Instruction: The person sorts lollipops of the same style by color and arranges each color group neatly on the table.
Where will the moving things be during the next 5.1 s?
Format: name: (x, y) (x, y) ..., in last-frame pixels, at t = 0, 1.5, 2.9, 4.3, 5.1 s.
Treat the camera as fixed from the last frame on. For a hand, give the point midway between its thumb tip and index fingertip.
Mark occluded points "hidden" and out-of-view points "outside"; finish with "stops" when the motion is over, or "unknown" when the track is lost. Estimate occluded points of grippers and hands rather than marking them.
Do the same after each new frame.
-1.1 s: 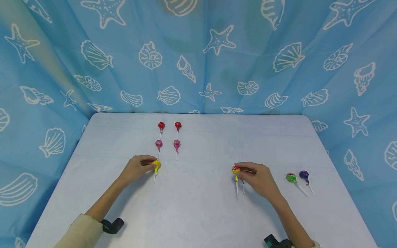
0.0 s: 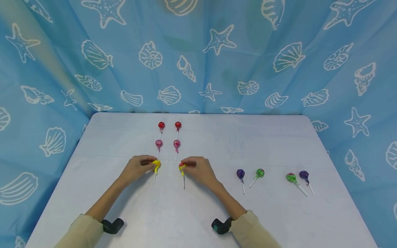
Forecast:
left hand: (161, 161) (162, 160) (162, 160) (175, 157) (207, 169)
right hand: (186, 164) (179, 164) (180, 163) (203, 159) (253, 162)

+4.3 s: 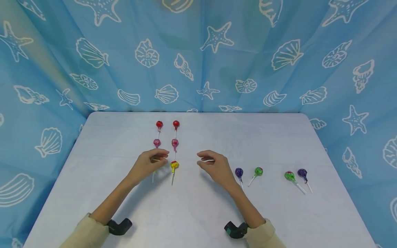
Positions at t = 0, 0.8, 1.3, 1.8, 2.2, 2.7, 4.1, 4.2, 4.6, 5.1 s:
purple lollipop: (239, 172) (239, 172) (239, 172) (239, 172) (239, 172) (239, 172) (239, 172) (239, 172) (240, 173) (235, 164)
left hand: (172, 156) (205, 168) (220, 172) (228, 172) (234, 171) (237, 170) (241, 169) (240, 169) (241, 170) (236, 163)
right hand: (201, 158) (251, 161) (276, 167) (301, 168) (307, 168) (302, 167) (298, 168) stops

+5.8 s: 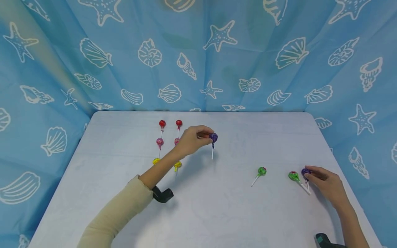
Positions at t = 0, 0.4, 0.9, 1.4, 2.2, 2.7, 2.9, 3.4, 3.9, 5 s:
purple lollipop: (213, 137) (205, 126) (200, 123) (198, 122) stops
purple lollipop: (306, 172) (306, 172) (306, 172) (306, 172) (306, 172) (306, 172) (306, 172) (304, 167) (293, 148) (231, 126)
left hand: (215, 136) (208, 126) (204, 122) (202, 121) stops
right hand: (303, 169) (303, 169) (303, 169) (303, 169) (305, 169) (305, 169) (305, 169) (303, 164) (292, 146) (232, 125)

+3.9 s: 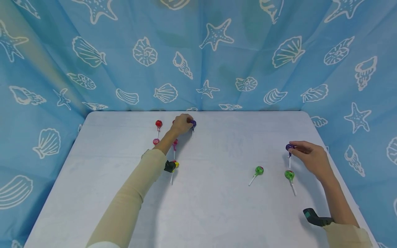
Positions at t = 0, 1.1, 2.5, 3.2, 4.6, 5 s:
purple lollipop: (290, 147) (228, 125) (206, 124) stops
right hand: (289, 145) (229, 125) (209, 122) stops

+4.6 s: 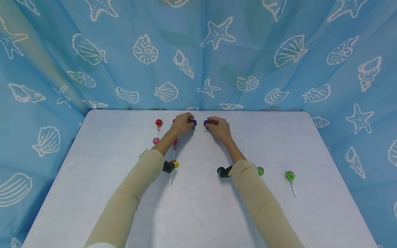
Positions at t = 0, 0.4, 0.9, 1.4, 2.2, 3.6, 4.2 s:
left hand: (197, 121) (195, 118) (197, 119) (213, 131) (239, 155) (262, 166) (263, 168)
right hand: (210, 121) (210, 122) (221, 121) (242, 131) (282, 153) (290, 172) (291, 171)

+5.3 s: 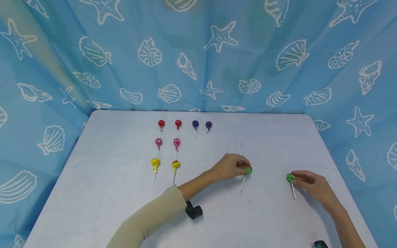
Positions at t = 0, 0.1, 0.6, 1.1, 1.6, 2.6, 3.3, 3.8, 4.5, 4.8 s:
green lollipop: (248, 170) (246, 169) (228, 161) (210, 149) (202, 141) (196, 143) stops
green lollipop: (290, 178) (290, 178) (290, 178) (290, 178) (290, 178) (290, 178) (290, 178) (290, 178) (279, 169) (262, 161)
left hand: (250, 168) (247, 167) (231, 159) (213, 147) (204, 140) (199, 141) stops
right hand: (291, 174) (291, 174) (291, 173) (290, 174) (290, 174) (291, 174) (291, 173) (291, 174) (280, 166) (263, 159)

